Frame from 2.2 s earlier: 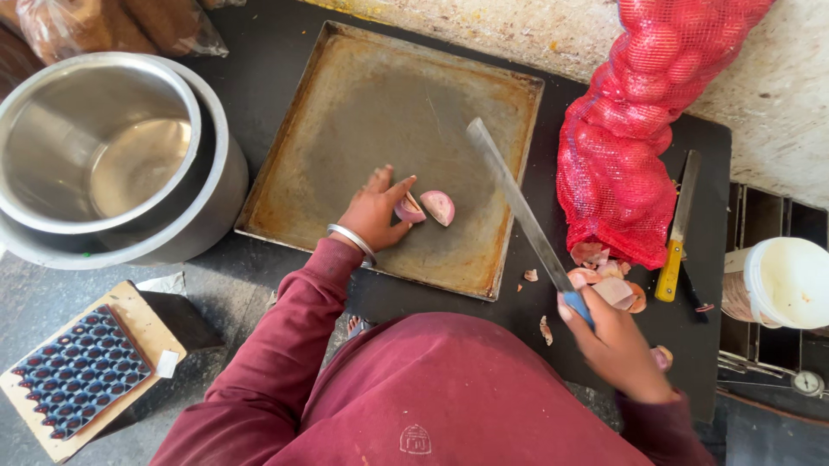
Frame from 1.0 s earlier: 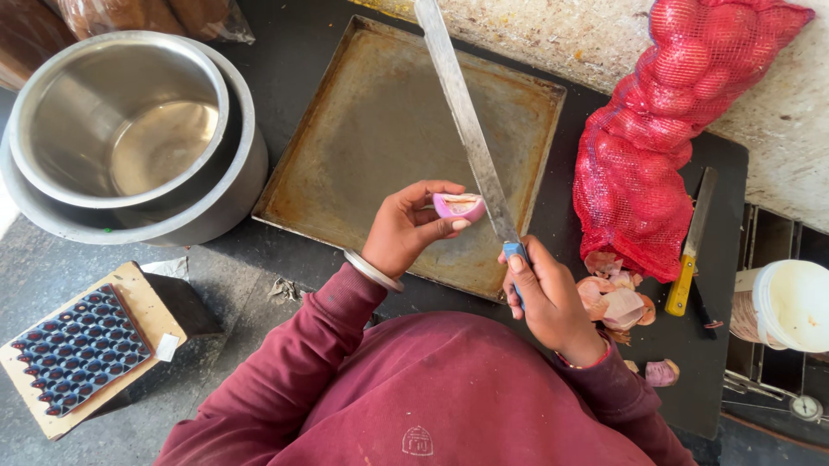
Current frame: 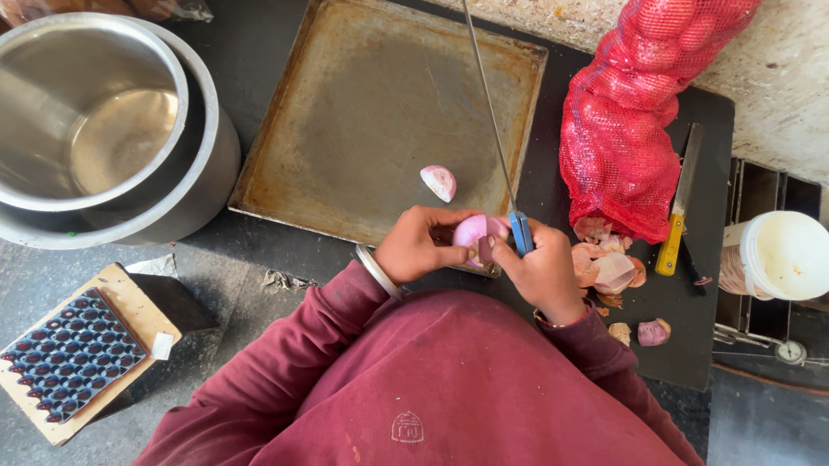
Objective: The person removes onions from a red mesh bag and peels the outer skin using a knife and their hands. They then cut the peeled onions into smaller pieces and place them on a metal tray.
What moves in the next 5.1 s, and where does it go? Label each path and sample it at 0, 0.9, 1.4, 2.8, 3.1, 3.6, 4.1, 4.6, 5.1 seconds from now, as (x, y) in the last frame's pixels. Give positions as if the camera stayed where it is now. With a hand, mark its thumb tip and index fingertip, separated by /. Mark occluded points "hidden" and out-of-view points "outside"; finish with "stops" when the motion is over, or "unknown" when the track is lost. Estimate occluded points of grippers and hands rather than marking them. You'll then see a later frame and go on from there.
long knife with blue handle: (496, 129) (515, 132) (411, 155) (435, 145) (478, 157) (511, 181) (562, 165) (504, 161) (436, 171)
peeled onion half: (477, 238) (462, 229) (437, 193) (470, 204) (487, 216) (512, 240) (493, 226) (458, 227) (488, 211)
small pink onion layer piece: hidden hidden hidden hidden hidden hidden (470, 223) (432, 233) hidden
left hand: (470, 256)/(486, 217) (456, 227)/(474, 211) (436, 192)/(446, 180) (474, 216)/(484, 194) (496, 219)/(505, 208) (521, 245)/(524, 234) (492, 228)/(501, 218) (440, 219)/(442, 203) (484, 236)/(510, 191)
right hand: (491, 239)/(496, 224) (494, 239)/(491, 228) (477, 250)/(485, 254) (495, 242)/(514, 250) (525, 257)/(537, 262) (553, 285)/(559, 293) (544, 257)/(535, 257) (489, 230)/(492, 224) (518, 283)/(521, 287)

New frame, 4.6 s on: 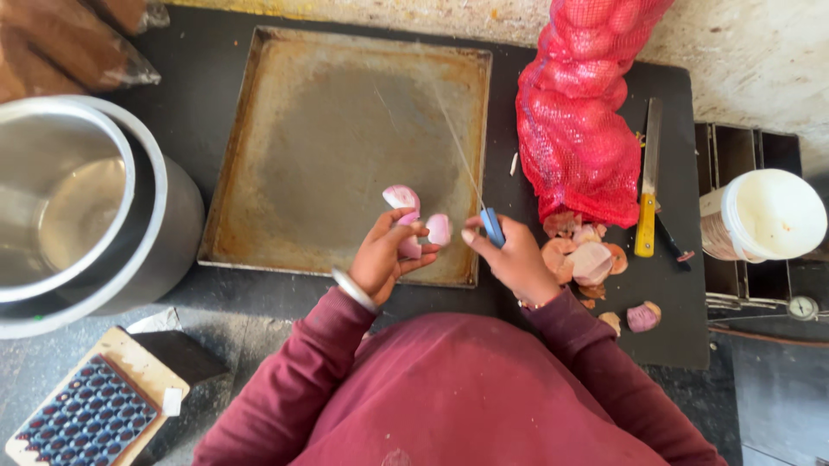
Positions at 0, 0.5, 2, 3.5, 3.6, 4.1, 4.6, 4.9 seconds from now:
long knife with blue handle: (464, 158) (393, 184) (368, 227) (390, 210) (396, 217) (437, 224) (522, 206) (522, 174)
peeled onion half: (434, 232) (449, 217) (471, 235) (481, 230) (482, 232) (497, 244) (463, 247) (354, 183)
small pink onion layer piece: (409, 242) hidden (442, 260) (433, 208) stops
left hand: (413, 228)/(414, 209) (448, 244)/(470, 190) (470, 277)/(498, 207) (474, 257)/(498, 226) (470, 256)/(499, 228) (490, 262)/(509, 237) (472, 268)/(486, 237) (365, 194)/(358, 159)
right hand: (462, 230)/(465, 223) (494, 283)/(504, 283) (498, 289)/(509, 297) (495, 268)/(511, 253) (500, 271)/(517, 252) (528, 280)/(552, 270) (595, 292)/(604, 310) (576, 277)/(569, 301)

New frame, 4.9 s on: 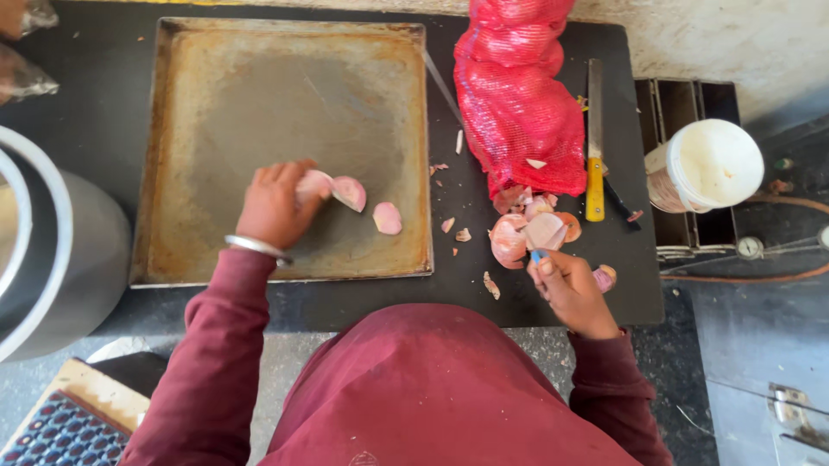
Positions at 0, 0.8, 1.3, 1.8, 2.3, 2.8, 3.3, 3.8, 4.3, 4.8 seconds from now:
long knife with blue handle: (482, 162) (664, 181) (708, 178) (675, 188) (674, 224) (680, 186) (714, 175) (730, 200) (692, 183) (652, 122)
peeled onion half: (313, 186) (354, 174) stops
red mesh bag of onions: (517, 83) (517, 83) (517, 83) (517, 83) (518, 5) outside (595, 14) (577, 30) (582, 56) (582, 56)
whole red onion: hidden hidden hidden hidden hidden hidden (616, 140) (592, 130) (572, 169) (546, 203)
left hand: (324, 197)/(312, 162) (382, 200)/(386, 176) (426, 213)/(443, 190) (555, 200)/(575, 175) (556, 129)/(575, 102) (608, 124)/(625, 104) (605, 137)/(620, 117) (603, 146)/(579, 126) (569, 190)/(560, 160) (526, 168)/(565, 183)
right hand: (544, 260)/(540, 284) (636, 293)/(584, 313) (699, 280)/(651, 306) (676, 280)/(633, 302) (658, 310)/(611, 328) (691, 278)/(652, 303) (724, 258)/(683, 285) (723, 273)/(679, 298) (715, 269)/(670, 299) (681, 237)/(645, 263)

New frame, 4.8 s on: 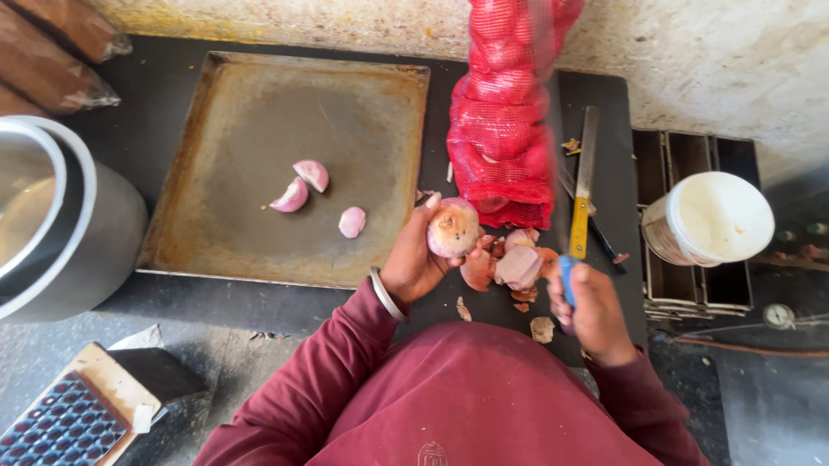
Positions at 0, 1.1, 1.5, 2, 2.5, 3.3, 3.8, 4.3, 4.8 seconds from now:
long knife with blue handle: (554, 155) (465, 255) (489, 246) (494, 255) (437, 233) (548, 180) (599, 154) (640, 196) (580, 205)
whole red onion: (452, 228) (506, 233) (465, 219) (484, 250) (512, 284) (499, 233) (514, 228) (537, 246) (543, 260)
left hand: (431, 194)/(471, 210) (480, 195)/(529, 230) (445, 181)/(485, 206) (480, 211)/(507, 253) (509, 221)/(540, 282) (476, 216)/(520, 211) (533, 262)/(543, 196) (559, 281)/(558, 215) (557, 312)/(561, 224)
right hand: (583, 266)/(559, 292) (555, 302)/(580, 305) (568, 291)/(597, 306) (570, 293)/(609, 295) (585, 264)/(577, 258) (608, 274)/(561, 321) (609, 282)/(560, 314) (593, 305)/(541, 312) (573, 295)/(533, 278)

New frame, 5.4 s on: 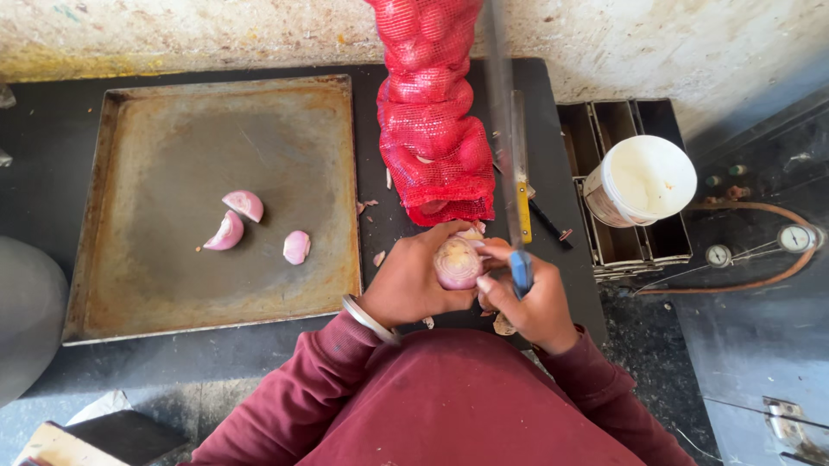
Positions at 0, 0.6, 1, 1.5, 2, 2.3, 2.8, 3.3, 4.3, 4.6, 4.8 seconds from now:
long knife with blue handle: (508, 155) (492, 148) (545, 151) (551, 148) (416, 159) (403, 190) (422, 157) (540, 152) (572, 136) (556, 142) (490, 141)
whole red onion: (457, 261) (452, 263) (445, 255) (441, 236) (463, 254) (468, 261) (453, 254) (440, 247) (441, 252) (425, 248) (427, 253)
left hand: (476, 297)/(473, 225) (465, 289)/(460, 230) (462, 270)/(461, 240) (425, 226)/(451, 217) (472, 261)/(470, 228) (474, 270)/(480, 246) (475, 269)/(473, 236) (453, 272)/(455, 227) (453, 283)/(453, 214) (448, 268)/(426, 220) (445, 277)/(417, 223)
right hand: (483, 280)/(480, 247) (499, 272)/(490, 260) (506, 273)/(496, 266) (537, 262)/(519, 244) (480, 273)/(483, 244) (498, 264)/(496, 245) (479, 267)/(481, 258) (522, 258)/(517, 249) (533, 243)/(538, 241) (518, 254)/(520, 250) (506, 255)/(508, 244)

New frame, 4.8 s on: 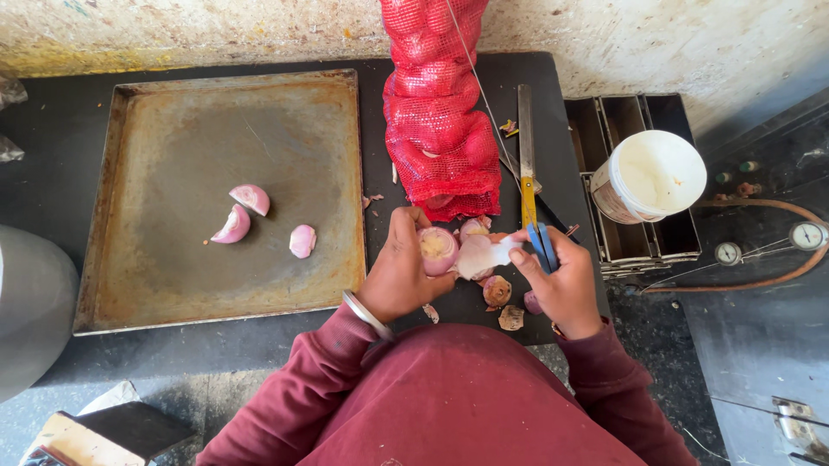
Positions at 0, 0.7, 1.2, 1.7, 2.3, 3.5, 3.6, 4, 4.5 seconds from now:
long knife with blue handle: (499, 136) (360, 274) (371, 271) (357, 260) (359, 279) (381, 271) (390, 268) (398, 266) (416, 267)
whole red onion: (435, 249) (415, 242) (427, 238) (456, 263) (434, 242) (438, 251) (443, 251) (443, 257) (436, 260)
left hand: (453, 273)/(425, 218) (391, 200)/(449, 224) (402, 206)/(442, 212) (433, 212)/(470, 236) (410, 201)/(456, 224) (426, 227)/(444, 231) (430, 246)/(437, 229) (416, 226)/(446, 236) (411, 228)/(448, 246)
right hand: (515, 251)/(517, 239) (473, 302)/(478, 284) (468, 292)/(497, 290) (461, 285)/(488, 271) (468, 297)/(503, 289) (474, 298)/(509, 290) (477, 298)/(507, 290) (483, 292)/(518, 290) (495, 292)/(519, 290)

